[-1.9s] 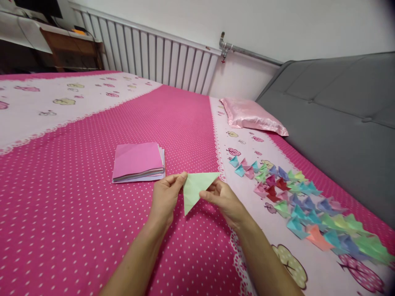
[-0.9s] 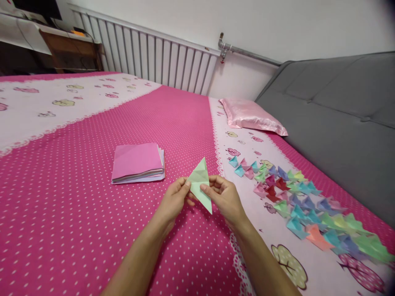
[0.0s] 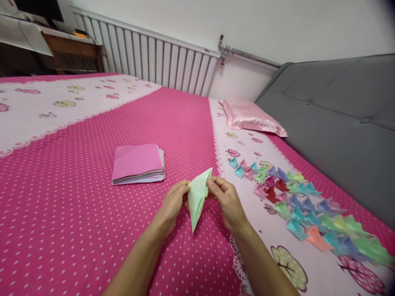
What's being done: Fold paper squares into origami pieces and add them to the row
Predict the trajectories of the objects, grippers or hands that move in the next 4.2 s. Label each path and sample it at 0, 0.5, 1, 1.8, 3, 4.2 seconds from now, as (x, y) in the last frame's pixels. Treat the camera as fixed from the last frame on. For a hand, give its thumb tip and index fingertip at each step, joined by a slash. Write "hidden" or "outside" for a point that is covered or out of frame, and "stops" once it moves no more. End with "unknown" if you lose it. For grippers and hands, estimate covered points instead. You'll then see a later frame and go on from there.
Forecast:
light green folded origami paper: (198, 196) (202, 198) (206, 195) (198, 190) (200, 195) (199, 201)
left hand: (192, 187)/(191, 193) (196, 188)/(201, 190) (221, 214)/(198, 173) (194, 183)/(199, 173) (208, 194)/(209, 193) (195, 180)/(201, 190)
right hand: (208, 181)/(203, 185) (197, 196)/(196, 184) (207, 191)/(205, 187) (210, 190)/(197, 175) (208, 182)/(205, 182) (206, 188)/(204, 190)

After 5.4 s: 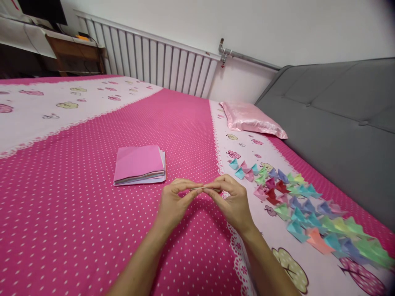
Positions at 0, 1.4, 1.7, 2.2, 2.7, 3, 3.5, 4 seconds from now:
left hand: (203, 190)/(204, 186) (193, 183)/(190, 168) (189, 185)/(195, 178) (186, 183)/(196, 180) (187, 184)/(197, 180) (188, 187)/(200, 182) (190, 192)/(203, 185) (186, 187)/(198, 180)
right hand: (208, 188)/(204, 186) (217, 179)/(212, 171) (222, 182)/(209, 175) (218, 185)/(208, 177) (216, 186)/(206, 178) (212, 191)/(205, 180) (210, 194)/(203, 188) (209, 203)/(203, 184)

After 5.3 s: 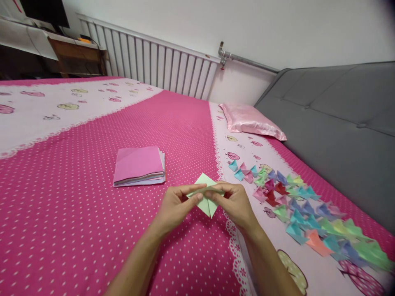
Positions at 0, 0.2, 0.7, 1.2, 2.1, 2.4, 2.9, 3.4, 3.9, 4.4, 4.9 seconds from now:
light green folded origami paper: (206, 196) (206, 195) (205, 192) (204, 194) (215, 205) (215, 211) (197, 186) outside outside outside outside
left hand: (203, 197)/(206, 186) (202, 192)/(206, 184) (201, 187)/(204, 177) (196, 183)/(203, 181) (203, 200)/(209, 176) (209, 203)/(218, 199) (202, 189)/(202, 187) outside outside outside outside
right hand: (207, 192)/(203, 189) (206, 190)/(202, 189) (211, 185)/(213, 169) (217, 182)/(212, 173) (213, 183)/(210, 188) (203, 194)/(199, 190) (214, 183)/(215, 169) outside/(236, 294) outside/(215, 284) outside/(226, 293) outside

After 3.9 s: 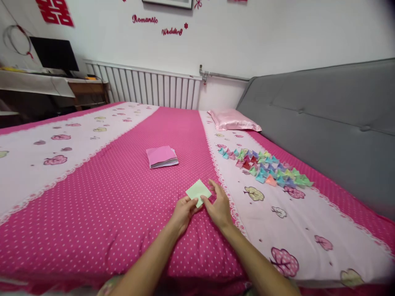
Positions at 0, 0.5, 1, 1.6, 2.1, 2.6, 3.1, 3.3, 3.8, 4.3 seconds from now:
light green folded origami paper: (199, 192) (207, 197) (205, 204) (197, 212) (196, 213) (197, 209) (196, 208) (196, 208) (194, 204) (198, 204)
left hand: (199, 198)/(201, 194) (209, 202)/(210, 198) (208, 211)/(208, 205) (197, 218)/(201, 214) (197, 218)/(201, 214) (199, 213)/(203, 210) (194, 210)/(199, 211) (192, 210)/(196, 210) (191, 206)/(195, 209) (193, 208)/(199, 214)
right hand: (205, 195)/(208, 180) (212, 196)/(213, 182) (210, 205)/(208, 197) (205, 211)/(205, 194) (204, 210)/(204, 197) (205, 214)/(198, 209) (204, 217)/(190, 209) (203, 218)/(190, 209) (196, 224)/(188, 213) (200, 210)/(201, 203)

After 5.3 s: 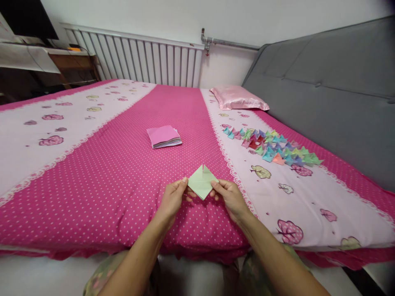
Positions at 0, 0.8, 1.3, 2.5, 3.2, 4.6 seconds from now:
light green folded origami paper: (202, 182) (199, 191) (200, 197) (202, 206) (197, 189) (205, 183)
left hand: (191, 178)/(197, 186) (203, 195)/(201, 189) (200, 193)/(204, 187) (202, 199)/(209, 190) (208, 194)/(206, 197) (211, 197)/(205, 201)
right hand: (211, 181)/(209, 190) (206, 193)/(206, 186) (208, 193)/(208, 188) (208, 193)/(210, 187) (210, 187)/(209, 186) (208, 187)/(208, 188)

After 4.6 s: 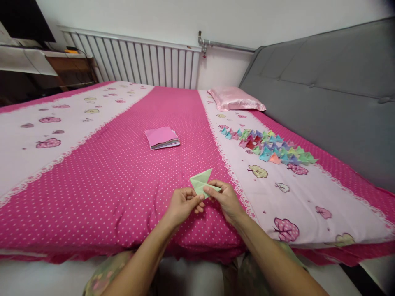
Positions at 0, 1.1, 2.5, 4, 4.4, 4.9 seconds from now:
light green folded origami paper: (202, 183) (201, 189) (201, 194) (197, 195) (199, 187) (206, 198)
left hand: (208, 196)/(202, 201) (192, 183)/(197, 190) (198, 194)/(194, 188) (193, 189)/(197, 190) (202, 193)/(201, 194) (204, 197)/(203, 203)

